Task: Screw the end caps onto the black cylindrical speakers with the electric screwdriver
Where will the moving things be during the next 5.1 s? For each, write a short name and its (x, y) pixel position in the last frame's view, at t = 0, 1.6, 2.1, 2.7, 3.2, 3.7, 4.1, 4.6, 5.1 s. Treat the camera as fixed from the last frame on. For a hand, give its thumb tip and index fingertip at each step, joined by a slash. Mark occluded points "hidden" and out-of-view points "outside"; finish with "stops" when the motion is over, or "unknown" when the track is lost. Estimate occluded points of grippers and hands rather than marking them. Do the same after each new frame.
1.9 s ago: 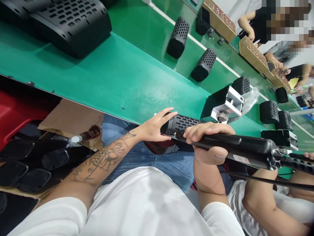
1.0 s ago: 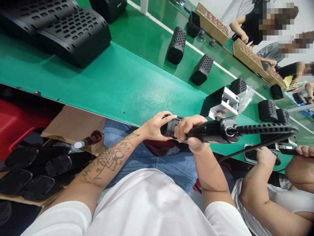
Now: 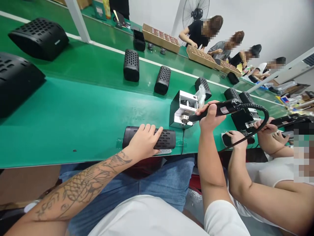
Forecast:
black electric screwdriver: (216, 110) hidden (257, 201) (199, 136) (195, 133) (207, 107) (212, 121) (181, 146) (172, 147)
black perforated speaker: (39, 38) (139, 73) (125, 81) (86, 103) (65, 126) stops
left hand: (158, 148)/(162, 129) (137, 72)/(117, 59) unknown

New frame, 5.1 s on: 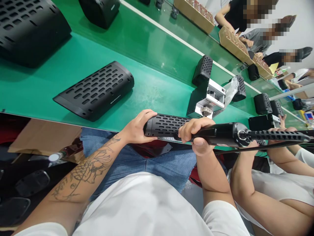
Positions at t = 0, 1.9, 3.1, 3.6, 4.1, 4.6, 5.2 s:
black electric screwdriver: (213, 134) (192, 133) (247, 102) (246, 113) (229, 119) (277, 159) (273, 159)
black perforated speaker: (167, 127) (159, 127) (169, 71) (184, 57) stops
black perforated speaker: (101, 10) (101, 10) (101, 10) (101, 10) outside (153, 43) (170, 127)
left hand: (156, 137)/(158, 114) (158, 138)/(158, 116) (163, 87)/(147, 69) (170, 47)/(156, 34) (136, 17)/(109, 7) (130, 94)/(119, 39) (149, 135)/(156, 113)
right hand: (194, 141)/(192, 135) (162, 146)/(164, 134) (248, 89)/(240, 98) (239, 106)/(235, 108) (227, 118)/(221, 116) (302, 171)/(268, 157) (261, 159)/(254, 147)

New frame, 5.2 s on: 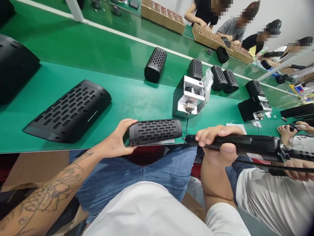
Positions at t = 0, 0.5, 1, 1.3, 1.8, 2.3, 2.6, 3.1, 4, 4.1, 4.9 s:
black electric screwdriver: (235, 144) (216, 132) (210, 130) (229, 115) (216, 99) (194, 136) (183, 131) (181, 135) (217, 105) (202, 127) (153, 136)
black perforated speaker: (155, 132) (154, 133) (154, 133) (155, 133) (154, 132) (155, 132) (155, 132) (156, 132) (156, 132) (157, 131) (145, 133)
right hand: (226, 146)/(220, 136) (201, 134)/(200, 132) (194, 138)/(195, 135) (223, 108)/(216, 108) (211, 88)/(209, 95) (178, 141)/(179, 135) (163, 139)/(171, 136) (159, 151)/(165, 141) (215, 94)/(211, 100) (201, 127)/(191, 119) (115, 165)/(135, 145)

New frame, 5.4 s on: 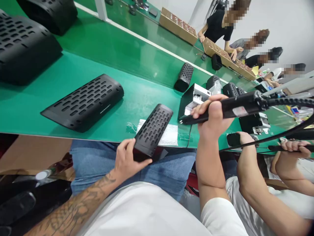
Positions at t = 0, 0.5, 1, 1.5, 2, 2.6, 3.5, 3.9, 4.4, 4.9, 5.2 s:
black electric screwdriver: (223, 109) (223, 107) (233, 135) (217, 132) (211, 132) (218, 108) (244, 129) (238, 118) (225, 108) (216, 132) (198, 129)
black perforated speaker: (153, 131) (161, 130) (159, 129) stops
left hand: (148, 156)/(133, 139) (158, 140)/(175, 128) (163, 140)/(166, 118) (164, 139)/(166, 118) (164, 139)/(166, 117) (151, 133)/(152, 113) (124, 125)/(124, 124) (129, 129)/(129, 125) (144, 140)/(140, 114) (146, 141)/(141, 115) (146, 141)/(141, 114)
right hand: (213, 100)/(207, 102) (218, 95)/(215, 102) (224, 131)/(218, 130) (200, 131)/(202, 132) (195, 135)/(198, 135) (216, 99)/(213, 105) (240, 118)/(238, 118) (239, 108)/(235, 111) (221, 97)/(218, 102) (206, 133)/(199, 131) (175, 129)/(179, 129)

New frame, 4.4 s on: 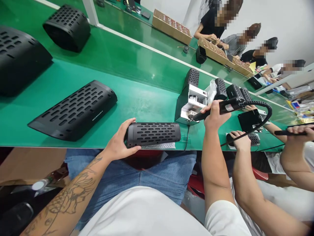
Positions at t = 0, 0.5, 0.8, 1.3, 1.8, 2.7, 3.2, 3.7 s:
black electric screwdriver: (220, 109) (206, 139) (188, 135) (185, 134) (224, 104) (224, 135) (211, 149) (216, 164)
left hand: (140, 145)/(134, 119) (141, 146)/(135, 120) (142, 146)/(135, 119) (143, 147)/(135, 118) (142, 149)/(135, 121) (145, 151)/(146, 143) (156, 159)/(156, 162) (153, 162)/(154, 164)
right hand: (215, 98)/(213, 103) (194, 141)/(190, 137) (164, 137)/(170, 136) (159, 144)/(167, 140) (220, 94)/(219, 100) (241, 129)/(222, 126) (229, 152)/(209, 144) (238, 177)/(217, 161)

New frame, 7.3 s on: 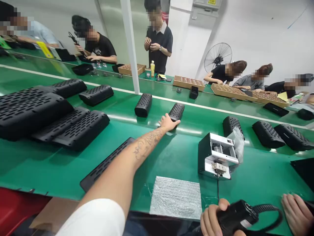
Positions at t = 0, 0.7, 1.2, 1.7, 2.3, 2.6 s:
black electric screwdriver: (244, 234) (252, 211) (266, 168) (287, 204) outside outside
black perforated speaker: (176, 113) (183, 122) stops
black perforated speaker: (143, 105) (150, 113) (175, 194) (176, 192) stops
left hand: (178, 119)/(168, 113) (152, 131)/(143, 110) (158, 209)/(164, 182) (162, 209)/(157, 172) stops

